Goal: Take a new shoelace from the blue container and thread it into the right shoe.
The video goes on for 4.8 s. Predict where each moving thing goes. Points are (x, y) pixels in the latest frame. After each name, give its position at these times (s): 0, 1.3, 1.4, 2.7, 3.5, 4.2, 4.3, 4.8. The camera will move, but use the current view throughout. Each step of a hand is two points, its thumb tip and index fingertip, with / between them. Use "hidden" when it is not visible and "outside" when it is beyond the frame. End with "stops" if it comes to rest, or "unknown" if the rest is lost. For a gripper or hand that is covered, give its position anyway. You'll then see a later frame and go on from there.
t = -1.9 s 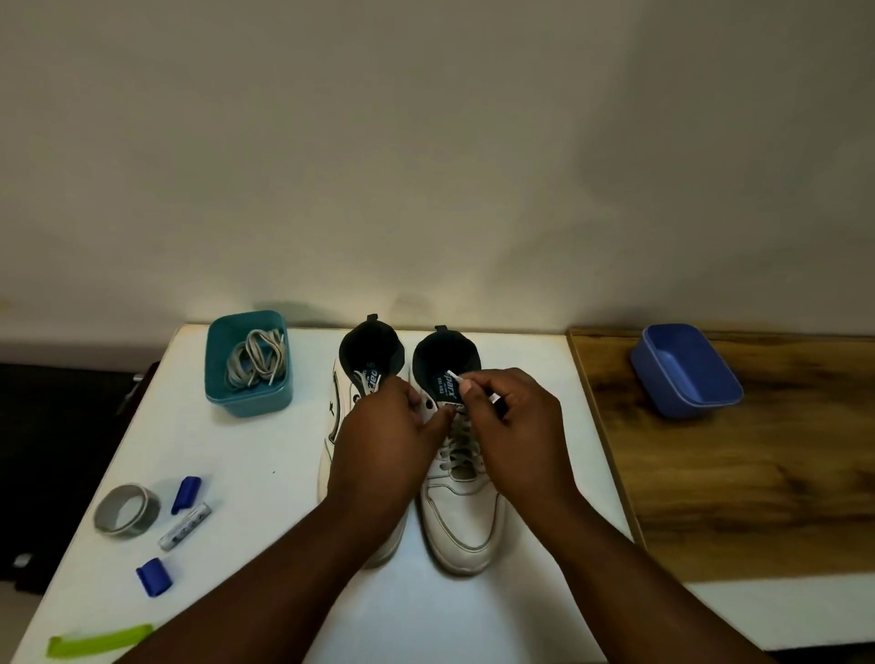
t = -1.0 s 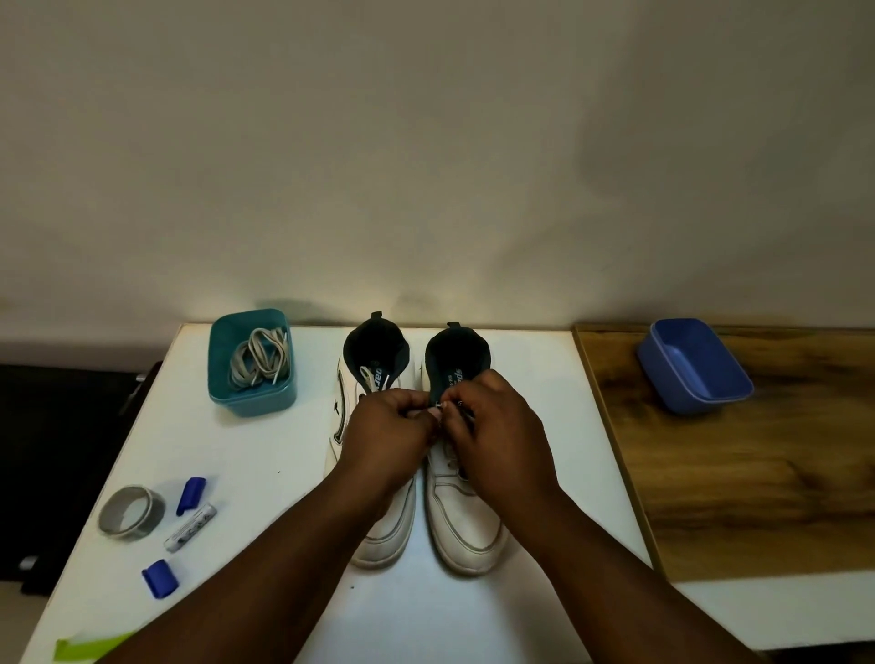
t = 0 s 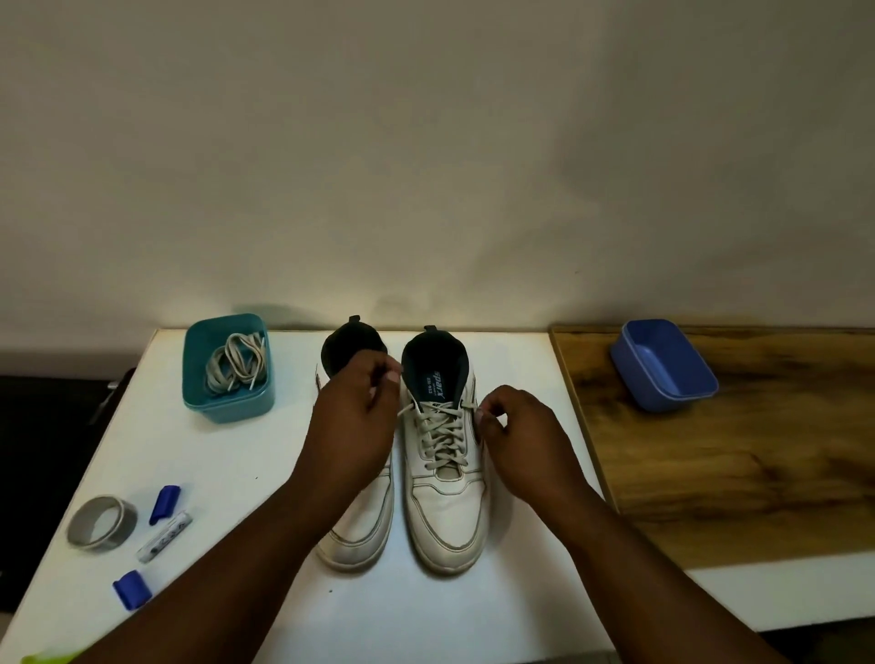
left hand: (390, 372)/(402, 371) (426, 394)/(441, 405) (422, 374)/(427, 403) (444, 391)/(457, 421) (418, 379)/(413, 417) (389, 414)/(386, 361) (408, 412)/(406, 376) (411, 406)/(408, 391)
right hand: (483, 412)/(482, 416) (439, 394)/(424, 370) (457, 388)/(457, 370) (469, 365)/(460, 359) (440, 404)/(434, 394) (498, 389)/(496, 397) (492, 391)/(517, 386) (461, 387)/(469, 430)

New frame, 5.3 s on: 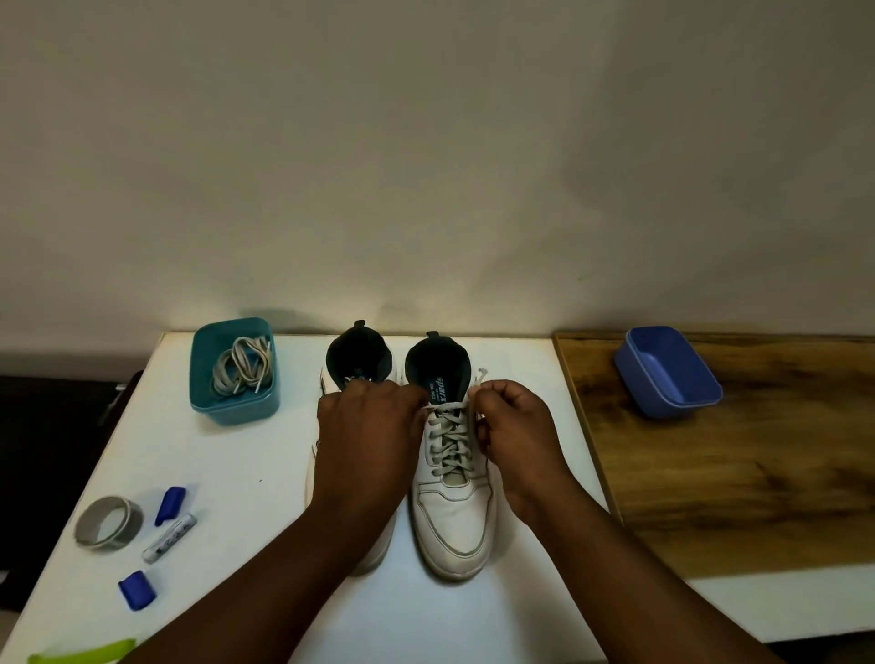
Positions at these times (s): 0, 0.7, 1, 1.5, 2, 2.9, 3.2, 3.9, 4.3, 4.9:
left hand: (420, 400)/(419, 402) (421, 397)/(426, 411) (421, 413)/(419, 408) (433, 399)/(434, 410) (443, 400)/(448, 395) (433, 403)/(441, 391) (416, 409)/(424, 404) (447, 406)/(437, 393) (442, 406)/(435, 385) (442, 407)/(447, 403)
right hand: (475, 394)/(465, 401) (484, 406)/(474, 395) (481, 398)/(469, 382) (473, 392)/(465, 397) (454, 412)/(453, 389) (461, 398)/(463, 384) (474, 401)/(472, 390) (462, 396)/(460, 390) (458, 407)/(452, 390) (452, 416)/(449, 408)

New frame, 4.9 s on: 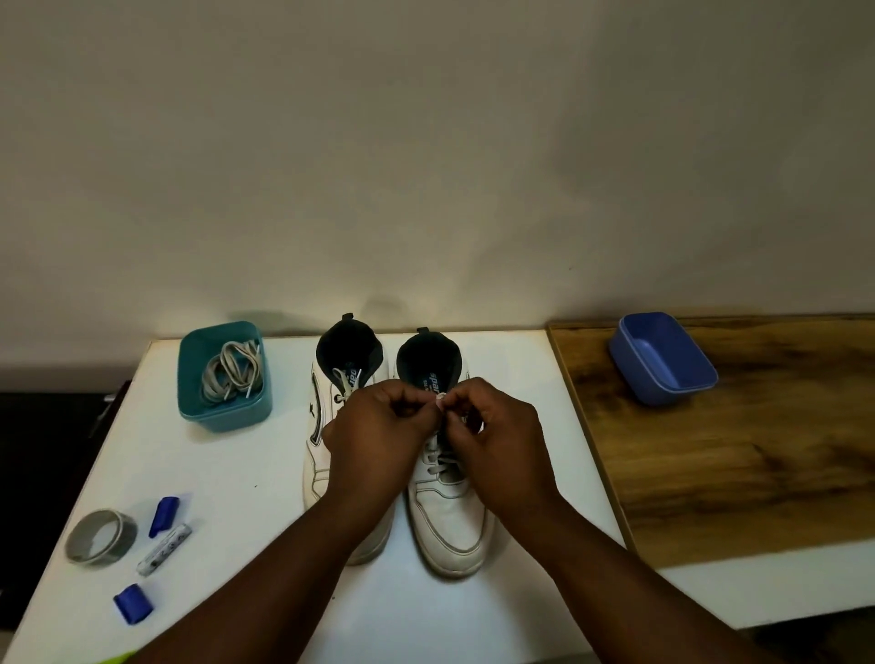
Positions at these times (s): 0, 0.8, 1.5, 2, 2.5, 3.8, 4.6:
white sneaker: (325, 437) (325, 437) (325, 437) (325, 437) (325, 437) (325, 437) (362, 458)
left hand: (435, 403)/(439, 399) (415, 400)/(417, 400) (427, 396)/(425, 409) (412, 389)/(412, 393) (408, 391)/(407, 389) (392, 442)/(311, 376) (398, 475)/(326, 406)
right hand: (446, 412)/(443, 405) (446, 402)/(467, 396) (442, 414)/(446, 415) (459, 427)/(467, 434) (452, 430)/(464, 437) (425, 478)/(486, 384) (406, 484)/(476, 406)

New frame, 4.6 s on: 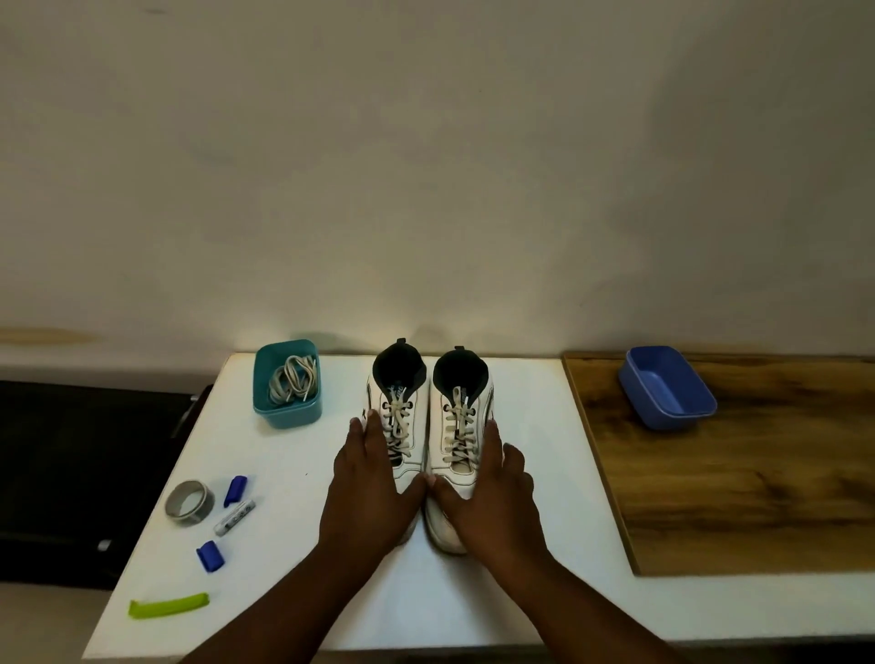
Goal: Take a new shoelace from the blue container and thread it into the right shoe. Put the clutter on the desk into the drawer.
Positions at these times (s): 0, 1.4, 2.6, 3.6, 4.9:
white sneaker: (458, 453) (435, 476) stops
white sneaker: (398, 441) (380, 449) stops
left hand: (424, 470)/(368, 408) (216, 496)/(68, 363) outside outside/(116, 645) outside
right hand: (430, 475)/(492, 415) (244, 514)/(346, 325) outside outside/(122, 635) (267, 640)/(277, 569)

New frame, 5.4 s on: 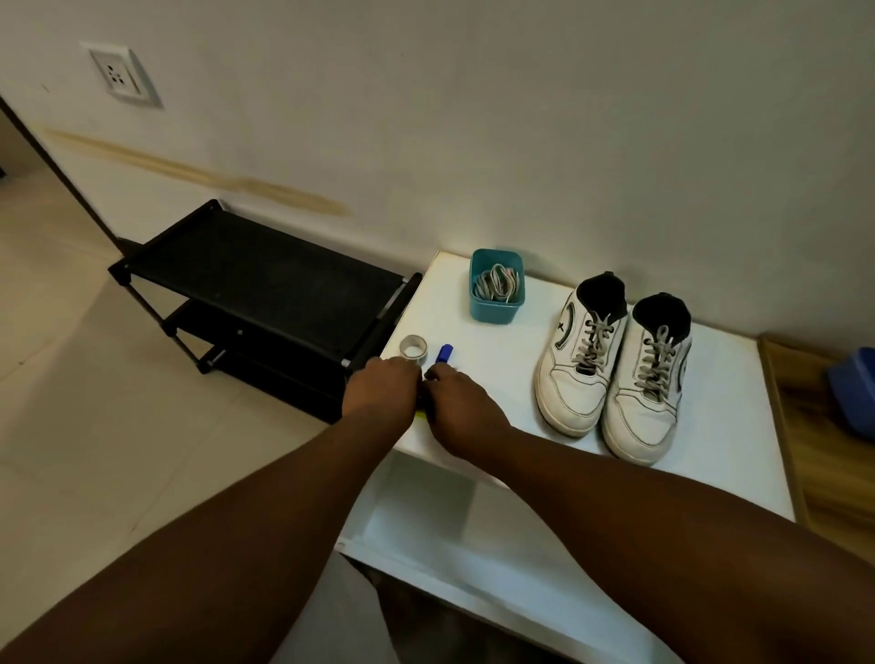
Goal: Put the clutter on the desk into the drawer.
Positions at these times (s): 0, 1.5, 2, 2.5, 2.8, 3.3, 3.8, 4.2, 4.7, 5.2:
lime green clip: (418, 415) (495, 550) (499, 558) (490, 567) stops
small blue plastic cap: hidden (544, 573) (526, 567) (512, 563) stops
small blue plastic cap: (444, 353) (444, 353) (444, 353) (444, 353) (444, 353) (462, 358) (481, 364) (510, 551) (478, 568) (501, 582)
white AA battery: (450, 384) (450, 384) (450, 384) (450, 384) (450, 384) (450, 384) (480, 406) (541, 570) (525, 567) (521, 584)
left hand: (409, 393)/(410, 384) (503, 541)/(475, 536) (507, 560)/(483, 552) (489, 544)/(470, 531) (498, 515)/(482, 511) (449, 353)/(425, 338) (476, 360)/(459, 356) (525, 544)/(502, 545) (482, 572)/(461, 562) (484, 561)/(469, 552)
right hand: (424, 397)/(421, 402) (545, 586)/(535, 554) (539, 590)/(535, 582) (538, 582)/(524, 557) (522, 539)/(509, 529) (472, 409)/(457, 385) (495, 407)/(486, 409) (551, 573)/(546, 568) (529, 571)/(547, 580) (525, 581)/(538, 575)

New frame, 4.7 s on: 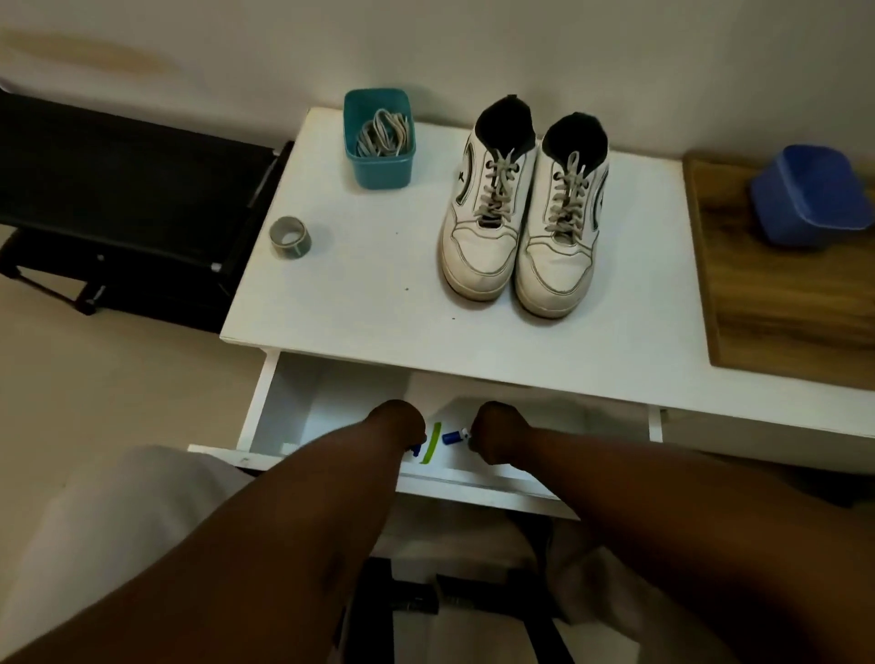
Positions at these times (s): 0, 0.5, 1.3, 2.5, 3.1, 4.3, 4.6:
small blue plastic cap: (417, 446) (441, 454) stops
white AA battery: (465, 435) (465, 450) (459, 457) stops
grey tape roll: (290, 237) (290, 237) (290, 237) (375, 263) (472, 427) (482, 454) (485, 463)
left hand: (420, 449)/(402, 445) (418, 440)/(405, 435) (382, 284)/(344, 275) (366, 269)/(358, 244) (437, 436)/(430, 395) (428, 498)/(467, 399) (430, 486)/(450, 368)
right hand: (467, 438)/(486, 441) (467, 447)/(480, 438) (401, 343)/(396, 330) (388, 282)/(383, 275) (485, 435)/(485, 435) (488, 517)/(473, 462) (484, 505)/(473, 395)

